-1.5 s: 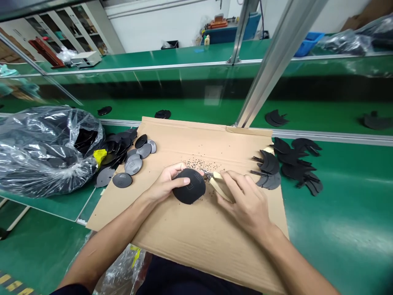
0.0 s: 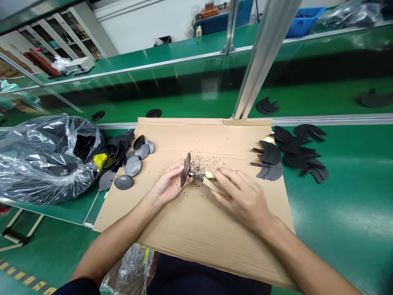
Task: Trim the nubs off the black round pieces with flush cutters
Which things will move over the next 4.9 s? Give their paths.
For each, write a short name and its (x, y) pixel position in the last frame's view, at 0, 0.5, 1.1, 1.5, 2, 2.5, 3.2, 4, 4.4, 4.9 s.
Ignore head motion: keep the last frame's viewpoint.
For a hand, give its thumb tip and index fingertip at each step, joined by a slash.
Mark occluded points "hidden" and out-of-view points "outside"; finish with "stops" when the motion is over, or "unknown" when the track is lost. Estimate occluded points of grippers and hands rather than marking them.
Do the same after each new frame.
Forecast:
flush cutters with cream handles: (210, 180) (212, 179) (220, 175) (205, 209) (201, 224) (203, 228) (200, 226) (196, 223) stops
black round assembled piece: (185, 170) (186, 169) (193, 184) (174, 145) (193, 112) (192, 115) (179, 112) stops
black crescent piece with stem: (267, 107) (267, 107) (267, 107) (267, 107) (267, 107) (267, 107) (267, 111) (211, 179) (210, 180) (211, 186)
black oval disc: (133, 167) (133, 167) (133, 167) (133, 167) (133, 167) (133, 167) (133, 167) (133, 167) (135, 161) (200, 169)
left hand: (187, 166)/(187, 162) (187, 167)/(185, 165) (193, 176)/(195, 160) (169, 142)/(167, 139) (187, 113)/(192, 108) (195, 114)/(197, 112) (254, 107)/(247, 103) (181, 174)/(182, 169) (139, 162)/(138, 157) (203, 173)/(199, 158)
right hand: (213, 185)/(209, 170) (217, 184)/(210, 173) (222, 179)/(219, 164) (210, 214)/(202, 197) (204, 235)/(199, 213) (196, 232)/(201, 217) (195, 219)/(199, 217) (216, 177)/(219, 169) (215, 177)/(218, 169) (216, 184)/(214, 173)

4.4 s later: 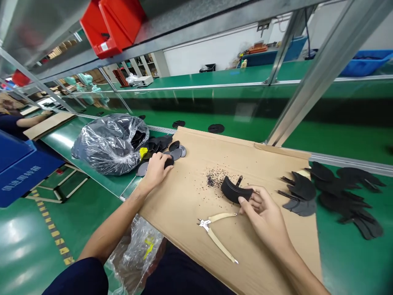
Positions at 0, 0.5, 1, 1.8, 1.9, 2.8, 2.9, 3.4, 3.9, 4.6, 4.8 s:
black crescent piece with stem: (236, 192) (235, 199) (229, 200) (231, 197) (228, 198) (227, 199) (228, 200) (227, 199) (227, 198) (225, 200) (225, 202)
black oval disc: (168, 162) (225, 183) (221, 191) (213, 182) (214, 182) (220, 190) (221, 190) (219, 193) (221, 192) (219, 198) (218, 200)
left hand: (170, 164)/(170, 160) (227, 187)/(225, 174) (223, 193)/(230, 181) (214, 185)/(213, 172) (214, 185)/(215, 174) (218, 188)/(220, 180) (219, 190)/(222, 184) (221, 194)/(224, 188) (220, 193)/(227, 185) (227, 204)/(233, 195) (228, 206)/(232, 199)
right hand: (238, 193)/(242, 188) (238, 201)/(237, 191) (231, 201)/(229, 199) (237, 198)/(235, 199) (234, 200)/(231, 197) (231, 201)/(227, 199) (231, 201)/(227, 198) (231, 200)/(228, 200) (231, 201)/(227, 200) (231, 205)/(223, 200) (231, 206)/(223, 203)

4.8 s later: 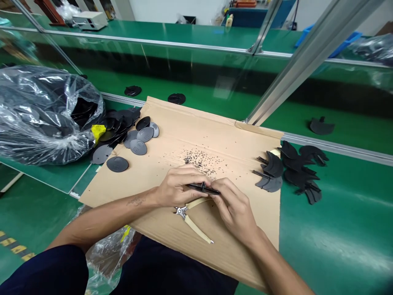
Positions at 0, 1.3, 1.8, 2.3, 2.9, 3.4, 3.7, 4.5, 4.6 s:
flush cutters with cream handles: (191, 217) (191, 214) (191, 214) (217, 180) (216, 183) (222, 175) (221, 176) (217, 177) (217, 178)
black crescent piece with stem: (206, 189) (186, 159) (183, 156) (184, 164) (184, 168) (192, 183) (192, 159) (194, 162) (194, 162)
black oval disc: (198, 187) (187, 151) (186, 149) (189, 161) (189, 165) (195, 174) (193, 153) (196, 157) (196, 157)
left hand: (209, 193)/(214, 185) (190, 149)/(190, 142) (188, 146)/(191, 142) (192, 158)/(202, 151) (191, 162)/(203, 156) (199, 171)/(205, 163) (191, 154)/(195, 147) (192, 158)/(194, 154) (192, 159)/(194, 154)
right hand: (212, 191)/(203, 188) (197, 235)/(193, 196) (198, 223)/(194, 206) (219, 187)/(216, 169) (219, 193)/(214, 174) (225, 181)/(226, 162) (220, 185)/(225, 165) (220, 182)/(221, 167) (220, 184)/(221, 168)

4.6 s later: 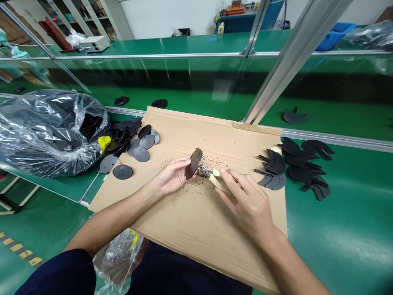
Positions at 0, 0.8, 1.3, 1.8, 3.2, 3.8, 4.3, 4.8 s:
flush cutters with cream handles: (217, 179) (223, 174) (215, 179) (196, 217) stops
black crescent piece with stem: (193, 165) (189, 183) (186, 166) (189, 169) (194, 136) (194, 111) (182, 108) (182, 108)
black oval disc: (195, 160) (193, 174) (188, 158) (190, 160) (190, 134) (191, 110) (182, 108) (182, 108)
black crescent piece with stem: (294, 117) (294, 117) (294, 117) (294, 117) (294, 117) (294, 117) (294, 117) (274, 135)
left hand: (192, 162)/(194, 157) (194, 172)/(205, 158) (187, 157)/(193, 150) (190, 157)/(193, 154) (194, 135)/(192, 133) (189, 105)/(195, 107) (245, 111)/(243, 112) unknown
right hand: (220, 184)/(219, 169) (225, 178)/(227, 163) (217, 188)/(218, 168) (200, 232)/(192, 207) (216, 186)/(211, 183) (210, 193)/(211, 193) (205, 199)/(211, 198) (203, 200)/(209, 199)

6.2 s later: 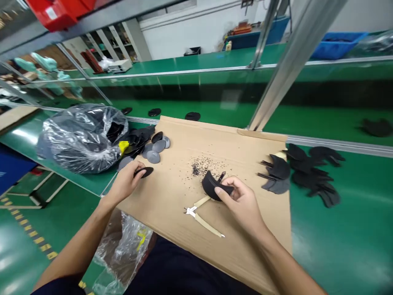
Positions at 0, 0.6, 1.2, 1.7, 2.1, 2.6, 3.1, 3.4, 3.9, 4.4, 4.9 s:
flush cutters with cream handles: (200, 215) (200, 215) (200, 215) (200, 215) (200, 215) (200, 215) (200, 215) (200, 215) (200, 215) (201, 215) (218, 182)
black crescent piece with stem: (216, 188) (212, 193) (209, 191) (213, 191) (212, 191) (212, 188) (208, 193) (208, 193) (208, 189) (191, 168) (190, 172)
black oval disc: (144, 172) (206, 184) (205, 181) (205, 181) (206, 182) (203, 186) (202, 191) (202, 191) (201, 187) (190, 161) (194, 168)
left hand: (145, 169)/(145, 170) (212, 183)/(215, 177) (210, 182)/(211, 173) (208, 183)/(209, 174) (209, 184)/(211, 176) (211, 191)/(216, 180) (209, 191)/(217, 187) (209, 193)/(216, 188) (200, 188)/(217, 185) (194, 156)/(195, 158) (198, 163)/(205, 164)
right hand: (215, 185)/(223, 189) (210, 189)/(217, 194) (210, 187)/(215, 193) (212, 188)/(217, 192) (210, 189)/(216, 194) (214, 191)/(210, 189) (215, 194)/(206, 192) (215, 194)/(205, 194) (212, 193)/(206, 190) (205, 223)/(198, 201) (223, 187)/(220, 175)

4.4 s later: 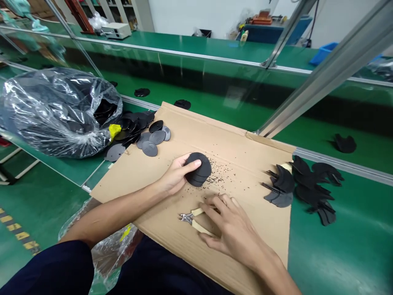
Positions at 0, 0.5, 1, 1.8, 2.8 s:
flush cutters with cream handles: (198, 220) (228, 192) (229, 195) (229, 196) (237, 190)
black crescent piece with stem: (198, 173) (195, 178) (194, 180) (200, 175) (197, 184)
black oval disc: (196, 163) (199, 172) (199, 177) (203, 169) (201, 176)
left hand: (202, 159)/(201, 158) (207, 168)/(211, 167) (206, 171)/(210, 173) (202, 170)/(206, 162) (202, 171)/(207, 167)
right hand: (202, 229)/(197, 206) (231, 198)/(229, 184) (231, 203)/(227, 189) (223, 199)/(226, 180) (238, 190)/(234, 177)

